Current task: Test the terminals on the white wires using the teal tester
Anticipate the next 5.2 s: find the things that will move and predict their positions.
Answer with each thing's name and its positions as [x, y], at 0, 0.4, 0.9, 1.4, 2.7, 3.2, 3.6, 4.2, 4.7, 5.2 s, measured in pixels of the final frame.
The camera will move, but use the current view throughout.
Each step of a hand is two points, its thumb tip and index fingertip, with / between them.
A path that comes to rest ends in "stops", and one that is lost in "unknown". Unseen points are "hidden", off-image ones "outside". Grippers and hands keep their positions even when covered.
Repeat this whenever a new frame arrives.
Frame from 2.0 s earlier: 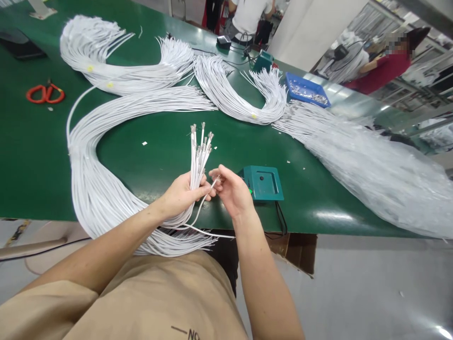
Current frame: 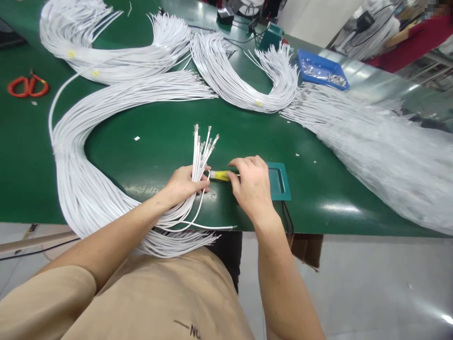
bunch of white wires with metal terminals: [198, 168] [190, 167] [190, 170] [190, 174] [185, 168] [185, 170] [181, 170] [185, 172] [193, 169] [196, 169]
single white wire with metal terminal: hidden hidden hidden hidden [197, 202] [194, 205] [194, 203] [195, 204] [201, 197] [204, 194]
left hand: [210, 183]/[211, 171] [205, 181]/[206, 174] [208, 187]/[208, 176] [206, 192]/[205, 188] [208, 185]/[200, 183] [207, 187]/[197, 187] [201, 183]/[196, 184] [205, 187]/[204, 173] [210, 183]/[212, 168] [213, 181]/[209, 180]
right hand: [231, 171]/[228, 169] [193, 206]/[191, 209] [195, 221]/[197, 226] [204, 181]/[207, 184] [210, 176]/[208, 176] [211, 178]/[209, 176] [207, 181]/[213, 186] [209, 178]/[205, 183] [224, 174]/[223, 169] [234, 173]/[229, 177]

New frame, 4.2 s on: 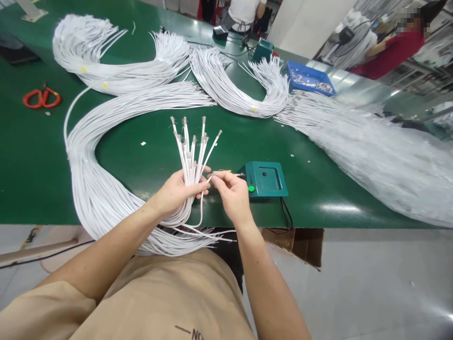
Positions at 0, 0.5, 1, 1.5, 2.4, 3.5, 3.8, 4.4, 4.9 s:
bunch of white wires with metal terminals: [191, 171] [198, 169] [200, 169] [198, 171] [195, 180] [195, 180] stops
single white wire with metal terminal: [202, 200] [206, 195] [208, 193] [208, 195] hidden hidden hidden hidden hidden
left hand: [210, 184]/[209, 172] [214, 181]/[214, 168] [216, 180]/[212, 180] [214, 182]/[211, 173] [213, 192]/[209, 182] [218, 196]/[204, 191] [218, 192]/[204, 192] [218, 191]/[204, 189] [216, 188]/[206, 183]
right hand: [213, 175]/[209, 181] [226, 173]/[225, 169] [235, 173]/[230, 176] [222, 178]/[219, 178] [216, 198]/[214, 201] [226, 174]/[221, 178] [220, 178]/[217, 180] [218, 169]/[215, 181] [220, 179]/[215, 179]

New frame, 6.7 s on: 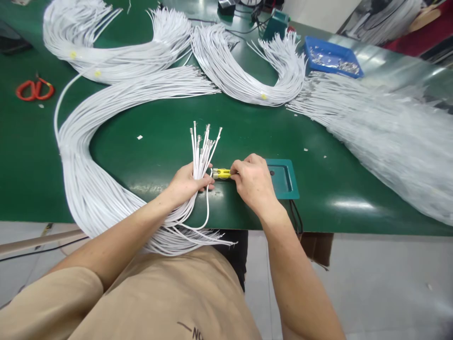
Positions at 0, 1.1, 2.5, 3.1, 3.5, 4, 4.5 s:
bunch of white wires with metal terminals: [199, 168] [193, 171] [195, 183] [193, 179] [195, 178] [193, 176] [197, 173]
single white wire with metal terminal: [207, 194] [215, 199] hidden hidden hidden hidden hidden
single white wire with metal terminal: hidden hidden [209, 214] [207, 206] [207, 207] [207, 203] [209, 200]
left hand: [216, 179]/[212, 167] [211, 179]/[211, 173] [221, 199]/[204, 193] [223, 193]/[203, 191] [221, 190]/[204, 192] [220, 188]/[205, 188] [218, 187]/[224, 168]
right hand: [236, 172]/[233, 176] [196, 232]/[191, 237] [222, 180]/[223, 182] [229, 174]/[222, 179] [230, 167]/[221, 177] [229, 174]/[221, 174] [225, 176]/[220, 185]

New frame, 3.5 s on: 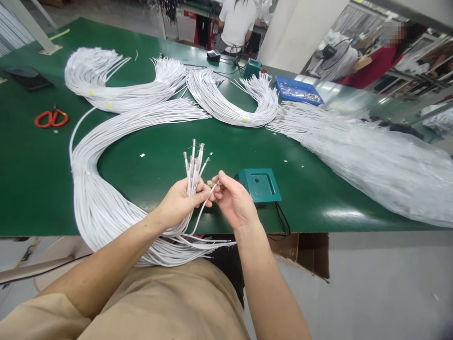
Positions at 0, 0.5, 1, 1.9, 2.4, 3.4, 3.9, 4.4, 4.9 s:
bunch of white wires with metal terminals: [193, 182] [191, 181] [194, 180] [195, 177] [196, 179] [200, 189] [203, 189] [204, 185] [204, 190]
left hand: [214, 191]/[200, 194] [214, 190]/[201, 191] [212, 190]/[216, 175] [212, 184]/[209, 174] [211, 187]/[209, 178] [217, 194]/[214, 192] [219, 194]/[216, 191] [224, 193]/[215, 193] [224, 197]/[220, 192]
right hand: [220, 172]/[214, 180] [219, 177]/[214, 178] [217, 181]/[213, 190] [229, 179]/[224, 182] [224, 177]/[222, 176] [193, 238]/[191, 241] [217, 211]/[214, 218] [229, 180]/[226, 187] [232, 176]/[223, 184]

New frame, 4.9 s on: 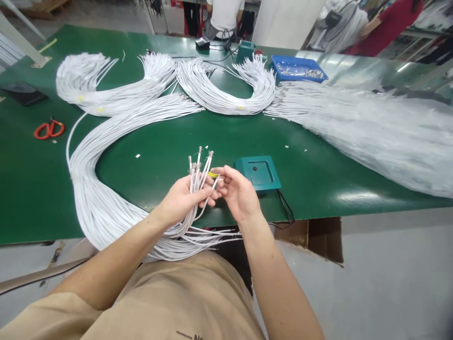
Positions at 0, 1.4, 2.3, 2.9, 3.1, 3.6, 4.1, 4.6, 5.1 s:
bunch of white wires with metal terminals: [195, 184] [191, 179] [190, 178] [187, 173] [189, 173] [193, 174] [186, 174] [182, 176] [187, 183]
single white wire with metal terminal: [207, 199] [202, 197] [201, 197] [201, 192] [200, 192] [202, 194] [197, 191] hidden hidden
left hand: [216, 189]/[214, 185] [211, 184]/[202, 182] [208, 181]/[206, 171] [204, 176]/[202, 169] [205, 176]/[203, 169] [205, 179]/[205, 171] [200, 178]/[200, 168] [198, 177]/[201, 175] [203, 189]/[200, 186]
right hand: [222, 167]/[215, 176] [216, 166]/[210, 169] [212, 173]/[209, 181] [220, 172]/[219, 174] [222, 173]/[220, 175] [223, 171]/[220, 175] [197, 201]/[196, 206] [199, 228]/[196, 231] [200, 171]/[203, 179]

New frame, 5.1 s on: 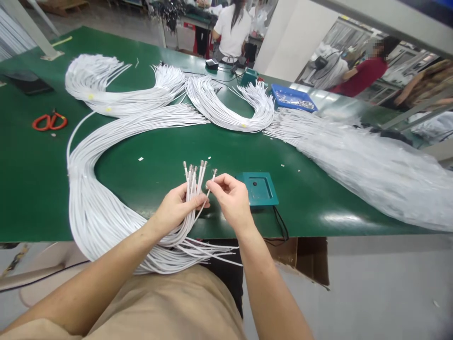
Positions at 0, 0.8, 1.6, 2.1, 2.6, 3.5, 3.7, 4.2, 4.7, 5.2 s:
bunch of white wires with metal terminals: [193, 192] [189, 191] [186, 190] [184, 188] [188, 184] stops
single white wire with metal terminal: [207, 196] [200, 208] [198, 207] [196, 206] [198, 203] stops
left hand: [209, 199]/[205, 195] [210, 198]/[201, 195] [206, 193]/[194, 194] [205, 192]/[203, 179] [206, 190]/[204, 179] [206, 190]/[204, 177] [205, 190]/[201, 176] [205, 189]/[203, 170] stops
right hand: [209, 181]/[210, 189] [208, 180]/[209, 185] [207, 174]/[204, 184] [207, 182]/[203, 184] [216, 183]/[215, 179] [216, 176]/[210, 178] [206, 176]/[205, 180] [207, 175]/[206, 179] [210, 175]/[208, 179] [209, 178]/[205, 182]

